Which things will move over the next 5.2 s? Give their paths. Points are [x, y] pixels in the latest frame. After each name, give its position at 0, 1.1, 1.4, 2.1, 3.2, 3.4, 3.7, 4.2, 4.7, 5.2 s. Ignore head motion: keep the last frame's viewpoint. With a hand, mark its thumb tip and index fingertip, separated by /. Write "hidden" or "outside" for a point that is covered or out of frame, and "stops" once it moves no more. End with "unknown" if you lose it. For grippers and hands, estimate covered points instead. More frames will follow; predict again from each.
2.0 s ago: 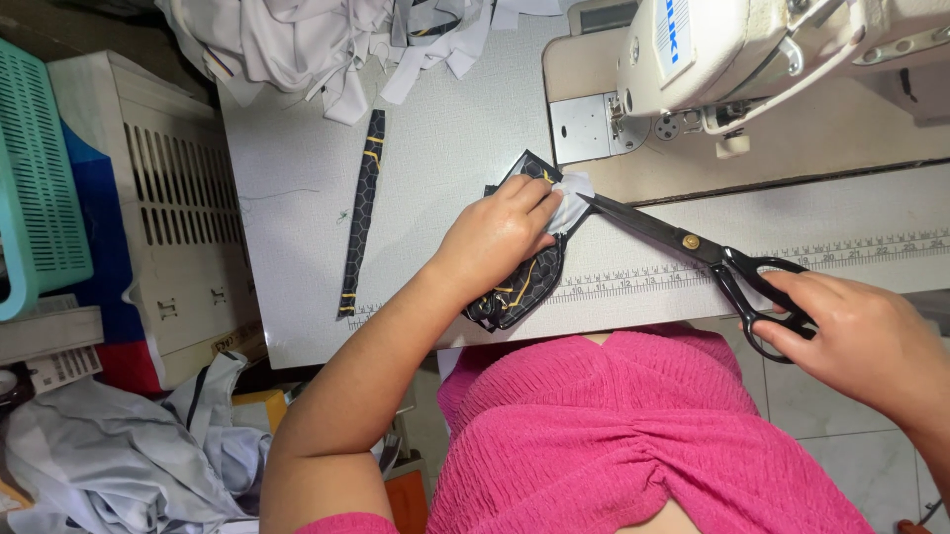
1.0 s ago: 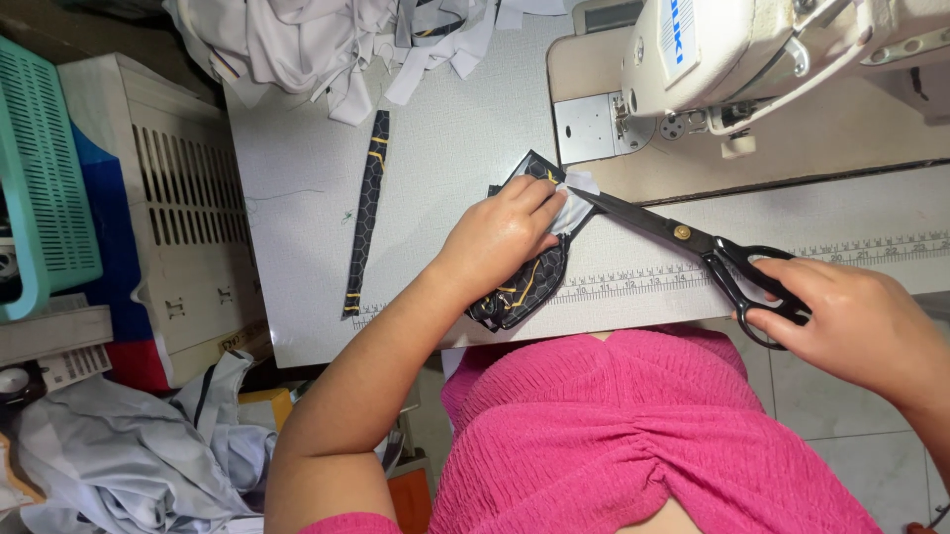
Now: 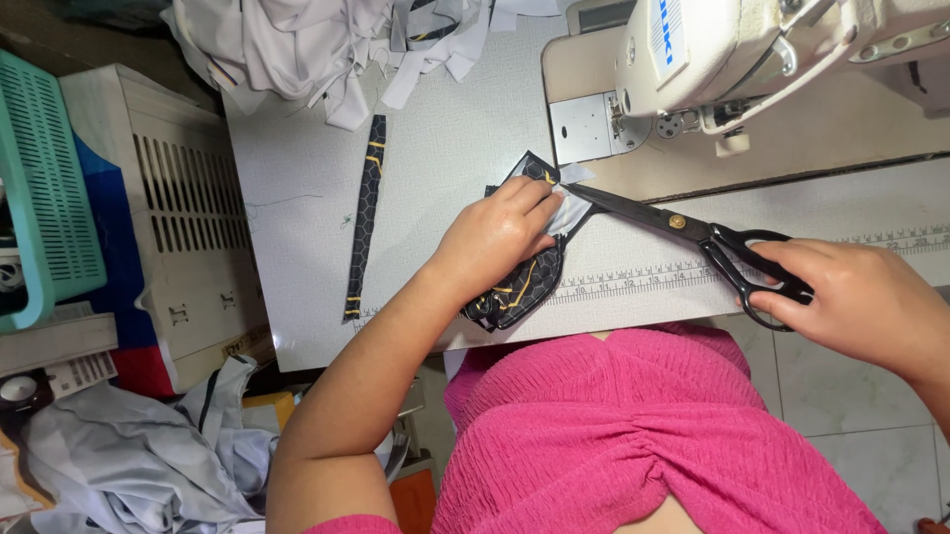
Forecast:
black tailor's scissors: [683, 224] [786, 232] [705, 256] [678, 272] [662, 264] [661, 261] [668, 263] [654, 253] [653, 251] [641, 244]
black patterned fabric piece with pale lining: [530, 252] [530, 245] [508, 249] [528, 265] [537, 269] stops
left hand: [548, 242]/[557, 194] [543, 246]/[566, 216] [550, 238]/[566, 220] [568, 255]/[578, 216] [575, 260]/[579, 219] stops
right hand: [763, 300]/[756, 248] [851, 320]/[839, 278] [786, 336]/[772, 298] [733, 361]/[736, 310] [715, 348]/[721, 299] [720, 347]/[721, 300] [729, 351]/[726, 302] [712, 338]/[706, 292] [709, 333]/[706, 287] [697, 325]/[695, 277]

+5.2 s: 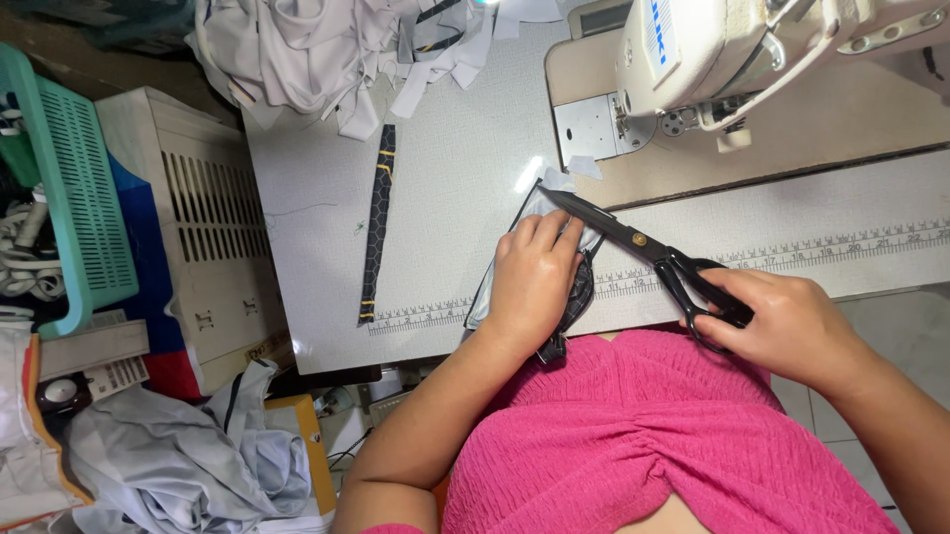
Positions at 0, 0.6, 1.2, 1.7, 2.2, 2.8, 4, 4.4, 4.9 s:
black tailor's scissors: [644, 243] [669, 236] [868, 111] [867, 99] stops
black patterned fabric piece with pale lining: [539, 267] [539, 266] [539, 277] [536, 281] [535, 253] [539, 226] [532, 237] [536, 258] [537, 259]
small fabric scraps: [573, 174] [573, 174] [573, 174] [588, 184] [758, 184] outside stops
left hand: [576, 261]/[580, 220] [576, 260]/[579, 217] [581, 288]/[602, 265] [582, 292]/[604, 273] [578, 256]/[598, 231] [589, 238]/[608, 213] [587, 220]/[595, 189] [594, 242]/[603, 210] [593, 241]/[603, 208]
right hand: [704, 323]/[701, 275] [731, 323]/[726, 278] [866, 201]/[904, 168] [615, 184]/[588, 169] [926, 212]/[899, 209] [636, 215]/[611, 198] [625, 196]/[602, 164] [633, 189]/[628, 153] [612, 207]/[601, 167]

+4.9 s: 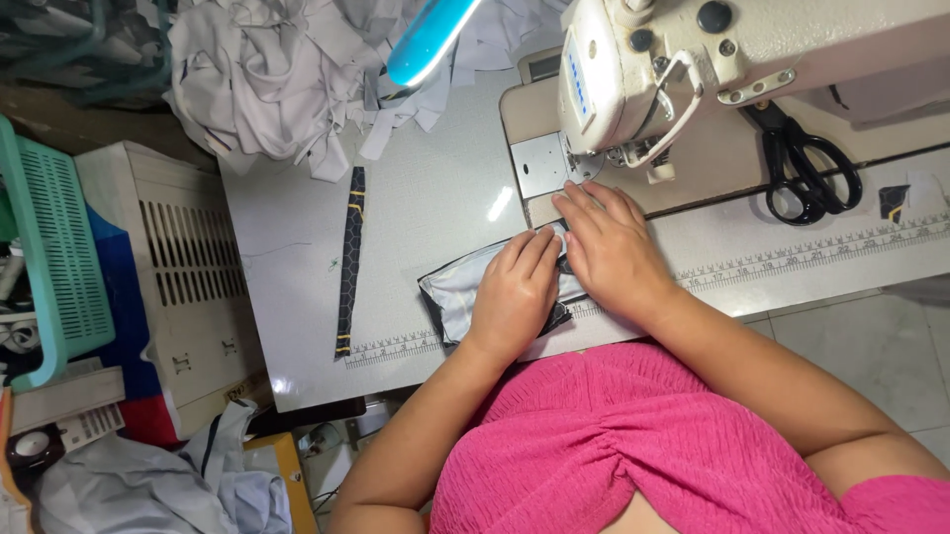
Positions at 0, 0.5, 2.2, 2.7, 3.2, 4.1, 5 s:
black patterned fabric piece with pale lining: [502, 286] [501, 285] [497, 274] [497, 272] [498, 271] [510, 230] [512, 230]
blue LED lamp: [435, 30] [435, 30] [433, 14] [435, 73] [436, 117] stops
left hand: [554, 267]/[559, 236] [553, 265]/[559, 236] [547, 260]/[552, 231] [546, 256]/[550, 228] [547, 253]/[552, 226] [562, 210]/[568, 183] [563, 217]/[576, 183]
right hand: [568, 235]/[555, 198] [565, 231]/[548, 194] [696, 143]/[579, 188] unknown

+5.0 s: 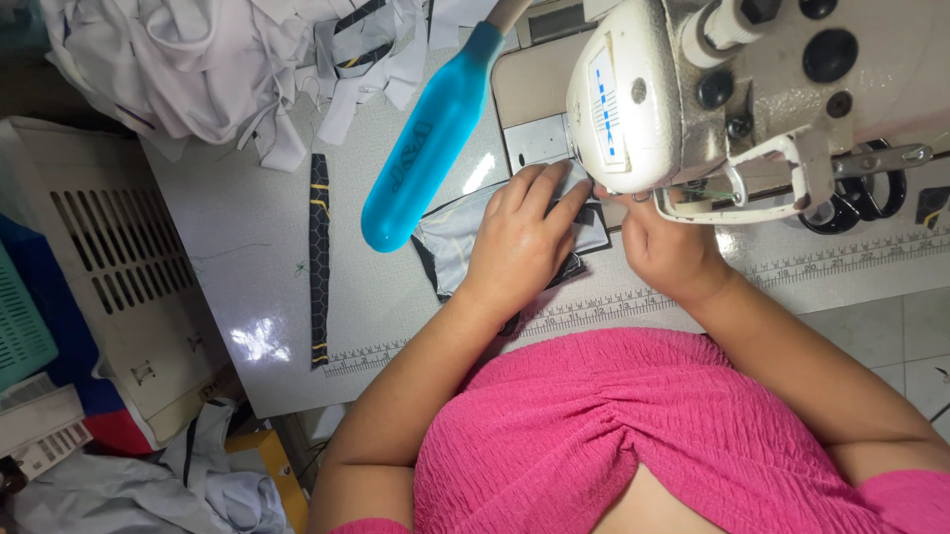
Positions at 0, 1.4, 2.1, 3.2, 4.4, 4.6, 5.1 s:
left hand: [566, 220]/[585, 183] [573, 217]/[583, 181] [565, 240]/[578, 207] [567, 221]/[575, 188] [564, 203]/[574, 177] [565, 205]/[572, 189] [571, 207]/[582, 188]
right hand: [639, 197]/[606, 189] [630, 190]/[585, 174] [630, 206]/[584, 190] [639, 197]/[589, 173] [631, 192]/[598, 176] [598, 204]/[597, 176] [608, 203]/[595, 197]

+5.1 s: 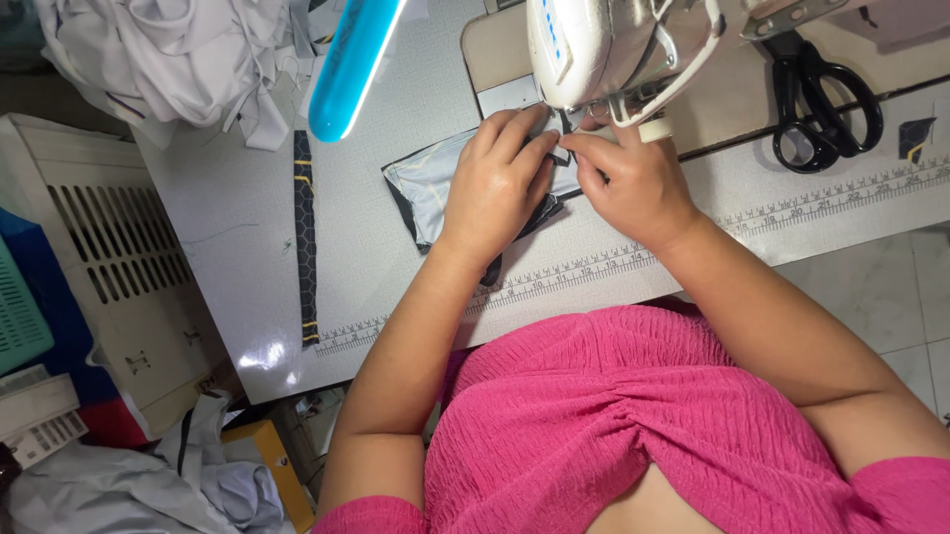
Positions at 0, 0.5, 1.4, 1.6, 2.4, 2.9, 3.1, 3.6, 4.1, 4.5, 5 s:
left hand: [547, 158]/[555, 134] [552, 155]/[552, 146] [551, 153]/[549, 141] [554, 155]/[552, 146] [554, 159]/[560, 142] [553, 156]/[554, 145] [551, 158]/[558, 147] [555, 163]/[571, 147] [552, 164]/[566, 145] [553, 160]/[557, 139] [542, 175]/[556, 149]
right hand: [583, 149]/[569, 144] [567, 163]/[573, 145] [574, 165]/[566, 163] [572, 163]/[564, 162] [573, 161]/[565, 163] [574, 161]/[566, 162] [575, 162]/[566, 163] [574, 159]/[568, 160] [575, 161]/[567, 160] [573, 159]/[566, 160] [580, 166]/[576, 149]

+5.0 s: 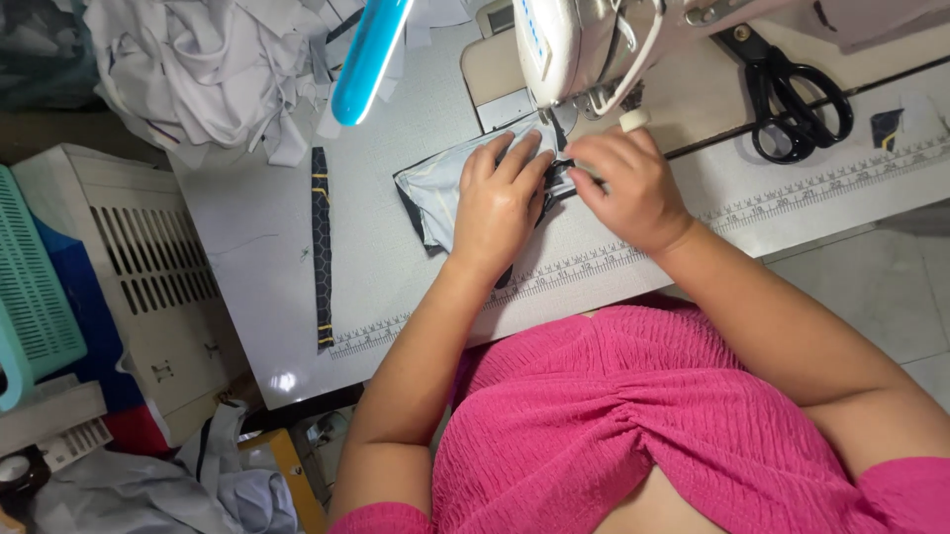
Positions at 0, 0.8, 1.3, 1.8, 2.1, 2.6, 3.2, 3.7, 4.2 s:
right hand: [572, 166]/[567, 150] [563, 175]/[563, 175] [567, 170]/[567, 172] [567, 166]/[564, 166] [566, 161]/[563, 161] [566, 163]/[563, 161] [566, 165]/[561, 164] [565, 164]/[559, 160] [564, 157]/[561, 155]

